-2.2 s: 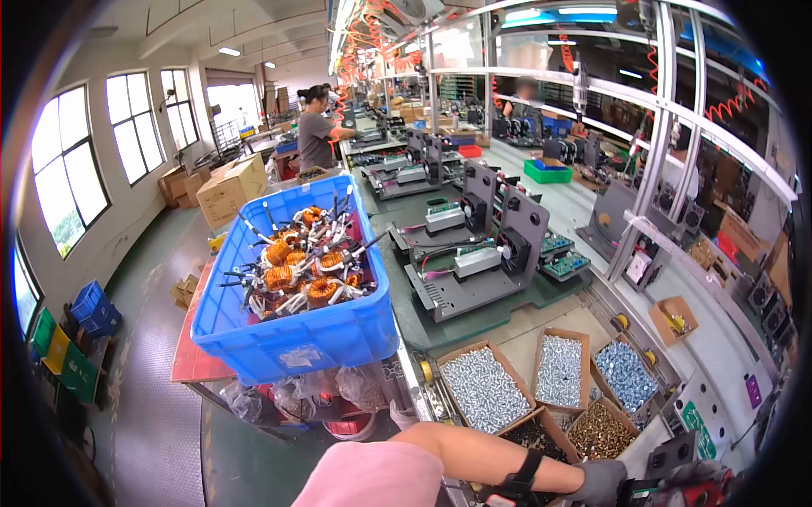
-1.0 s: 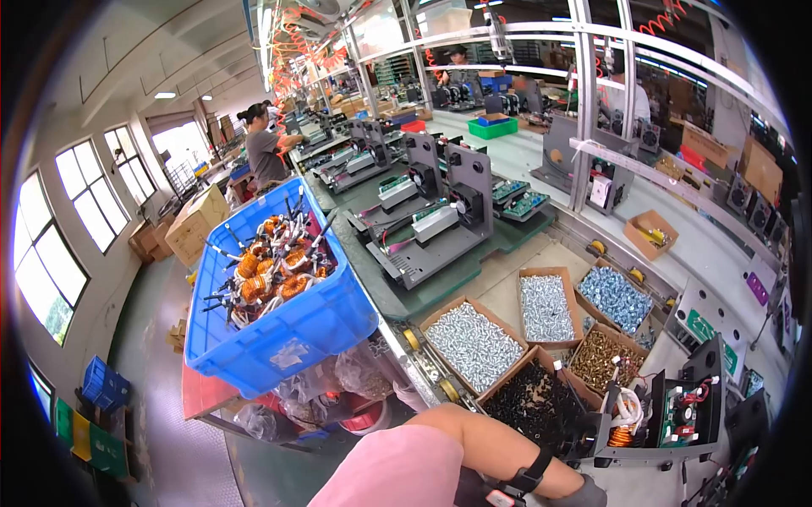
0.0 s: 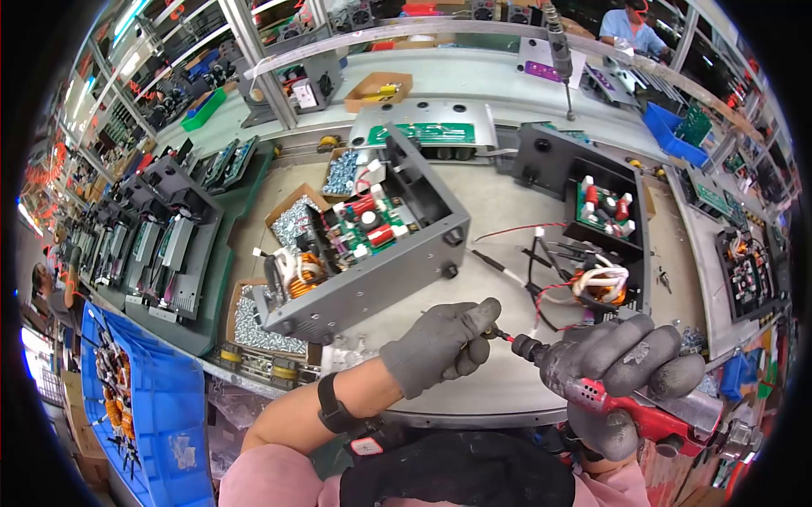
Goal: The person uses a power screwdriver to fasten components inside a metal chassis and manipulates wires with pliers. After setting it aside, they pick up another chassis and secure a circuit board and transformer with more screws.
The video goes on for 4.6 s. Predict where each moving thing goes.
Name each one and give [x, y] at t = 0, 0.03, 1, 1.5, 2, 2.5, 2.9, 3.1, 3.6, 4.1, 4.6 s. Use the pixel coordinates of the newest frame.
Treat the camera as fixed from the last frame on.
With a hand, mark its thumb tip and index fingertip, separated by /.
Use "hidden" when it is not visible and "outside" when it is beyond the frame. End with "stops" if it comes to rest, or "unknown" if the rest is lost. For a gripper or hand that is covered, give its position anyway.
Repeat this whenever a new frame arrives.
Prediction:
red pneumatic screwdriver: [622, 395] [626, 398] [755, 355] [718, 275] [711, 240] [718, 244] [705, 229] [711, 239] [710, 239] [712, 244] [692, 264]
gray metal chassis with circuit board and coil: [594, 228] [594, 228] [613, 238] [588, 273] [577, 279] [620, 252] [601, 254] [620, 241] [628, 244] [629, 246] [596, 268]
small brass screw: [491, 331] [494, 333] [685, 270] [619, 234] [607, 214] [618, 219] [602, 210] [614, 210] hidden hidden hidden
left hand: [495, 293]/[492, 335] [496, 290]/[493, 334] [620, 346]/[611, 318] [486, 280]/[474, 276] [502, 271]/[473, 267] [553, 299]/[543, 286] [544, 336]/[536, 329] [552, 322]/[547, 307] [543, 336]/[544, 323] [539, 326]/[534, 318] [547, 332]/[542, 316]

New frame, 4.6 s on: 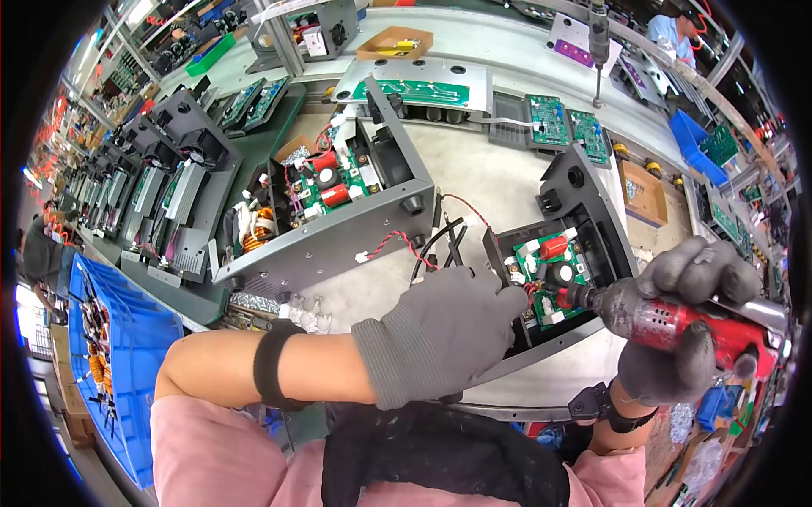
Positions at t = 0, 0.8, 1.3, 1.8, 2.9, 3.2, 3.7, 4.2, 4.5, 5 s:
red pneumatic screwdriver: [666, 323] [668, 316] [656, 290] [659, 278] [637, 320] [645, 324] [645, 320] [646, 314] [641, 314] [706, 268]
gray metal chassis with circuit board and coil: [543, 292] [545, 292] [546, 287] [542, 291] [529, 295] [529, 297] [528, 296] [528, 298] [516, 311] [516, 311]
left hand: [495, 335]/[492, 317] [504, 325]/[497, 310] [502, 319]/[495, 302] [485, 338]/[484, 325] [472, 340]/[461, 327] [471, 338]/[460, 327] [471, 336]/[461, 326] [471, 335]/[460, 325] [478, 307]/[477, 294] [677, 339]/[665, 222]
right hand: [696, 363]/[730, 272] [699, 340]/[715, 278] [681, 284]/[684, 223] [678, 254]/[676, 217] [522, 325]/[539, 318] [523, 327]/[547, 315] [523, 322]/[547, 307] [527, 317]/[549, 298] [525, 332]/[559, 259] [532, 298]/[582, 242]

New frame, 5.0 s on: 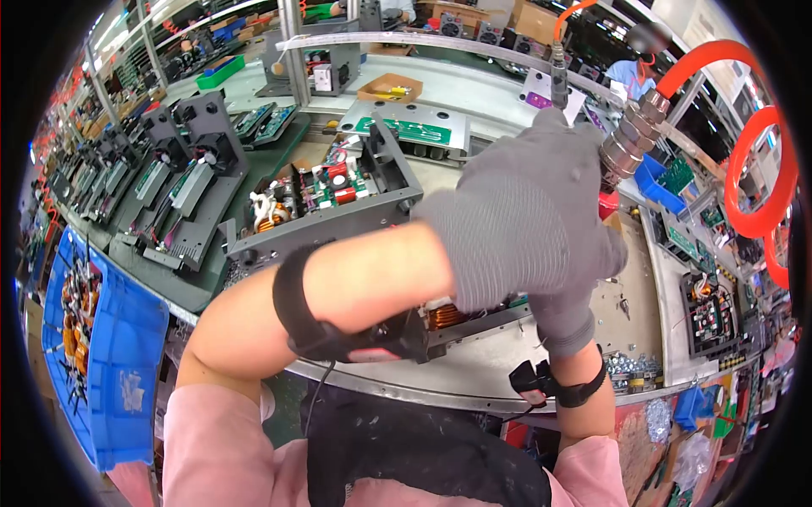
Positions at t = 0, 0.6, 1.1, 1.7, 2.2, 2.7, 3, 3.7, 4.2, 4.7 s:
red pneumatic screwdriver: [609, 200] [611, 193] [615, 196] [614, 204] [581, 229] [575, 222] [573, 223] [569, 214] [628, 182] [655, 214]
left hand: [597, 234]/[573, 175] [588, 244]/[562, 185] [589, 211]/[563, 162] [601, 228]/[565, 169] [442, 170]/[458, 160] [456, 176]/[470, 185] [458, 181]/[470, 191] [470, 189]/[473, 198] [490, 187]/[496, 210] [495, 196]/[496, 207]
right hand: [503, 249]/[531, 203] [498, 254]/[530, 200] [503, 255]/[530, 202] [488, 250]/[506, 200] [530, 235]/[543, 208] [518, 235]/[539, 208] [516, 234]/[537, 208] [515, 242]/[528, 206] [639, 191]/[640, 136] [693, 213]/[682, 173]

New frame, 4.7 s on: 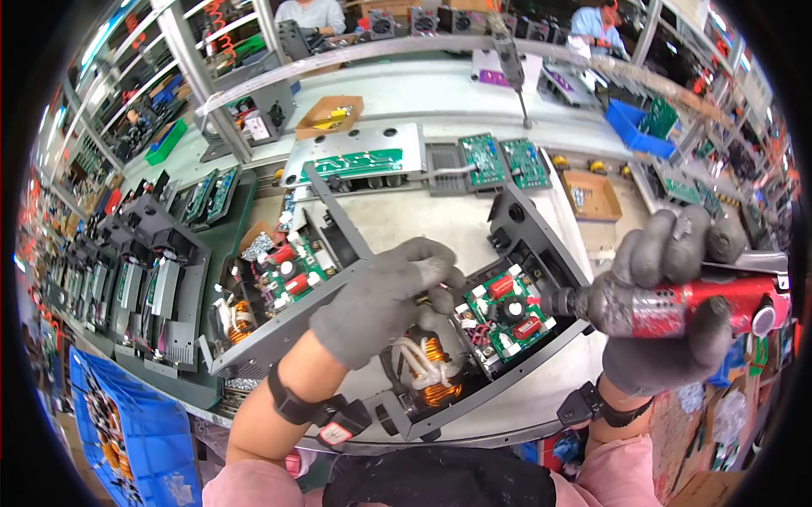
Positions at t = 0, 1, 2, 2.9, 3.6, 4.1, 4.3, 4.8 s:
red pneumatic screwdriver: [666, 311] [684, 296] hidden hidden hidden hidden hidden hidden
gray metal chassis with circuit board and coil: [492, 330] [492, 330] [492, 330] [492, 330] [473, 330] [470, 333] [466, 336] [488, 335]
left hand: [446, 265]/[454, 270] [439, 308]/[415, 317] [430, 320]/[427, 319] [430, 324]/[428, 324] [448, 322]/[429, 324] [447, 335]/[433, 328] [439, 346]/[441, 331] [435, 350]/[443, 334]
right hand: [724, 315]/[712, 225] [688, 280]/[668, 270] [715, 412]/[716, 412] [593, 335]/[604, 315] [567, 333]/[560, 318] [554, 345]/[564, 320] [586, 321]/[593, 293] [650, 334]/[659, 315]

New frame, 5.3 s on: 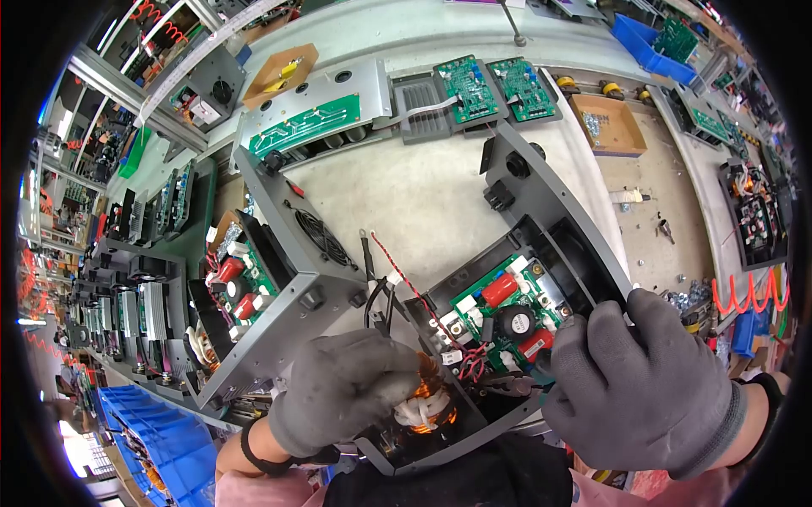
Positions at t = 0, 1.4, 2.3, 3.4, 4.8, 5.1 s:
gray metal chassis with circuit board and coil: [488, 342] [489, 352] [472, 344] [475, 324] [487, 351] [482, 350]
green-handled needle-nose pliers: [523, 384] [634, 387] hidden [531, 393] [510, 397] [512, 391]
left hand: [417, 387]/[416, 368] [402, 387]/[403, 383] [409, 396]/[411, 376] stops
right hand: [582, 389]/[588, 364] [686, 383]/[710, 361] [520, 340]/[511, 355] [523, 343]/[516, 365] [593, 359]/[570, 335] [551, 349]/[539, 340]

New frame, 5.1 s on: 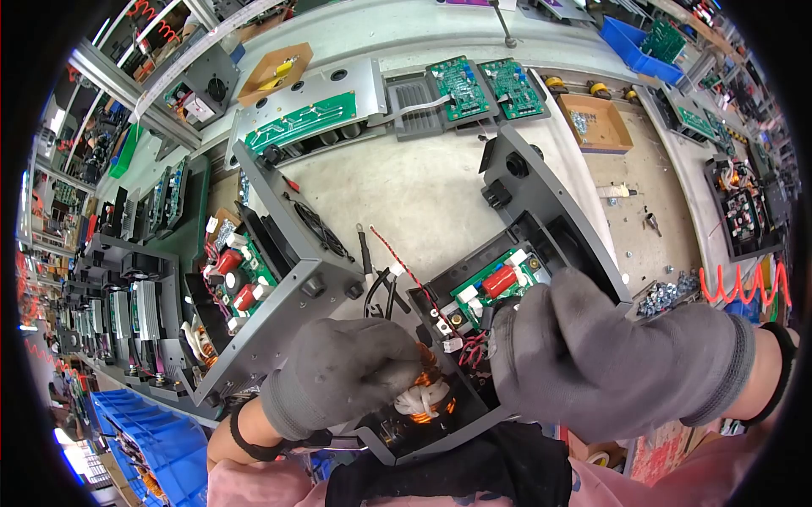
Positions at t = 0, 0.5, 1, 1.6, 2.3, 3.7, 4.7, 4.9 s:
gray metal chassis with circuit board and coil: [482, 332] [493, 291] [492, 284] [488, 328] [491, 340] [528, 443] stops
green-handled needle-nose pliers: [518, 362] [523, 346] [517, 349] [557, 297] [590, 247] [643, 465] [524, 457] [514, 435]
left hand: [414, 376]/[412, 361] [410, 371]/[413, 360] [411, 379]/[413, 360] [407, 369]/[406, 363] [385, 435]/[376, 407] [526, 409]/[508, 373] [413, 384]/[404, 377] [414, 385]/[405, 379]
right hand: [552, 321]/[542, 310] [528, 334]/[524, 332] [508, 311]/[509, 324] [585, 333]/[565, 312] [619, 285]/[629, 238] unknown

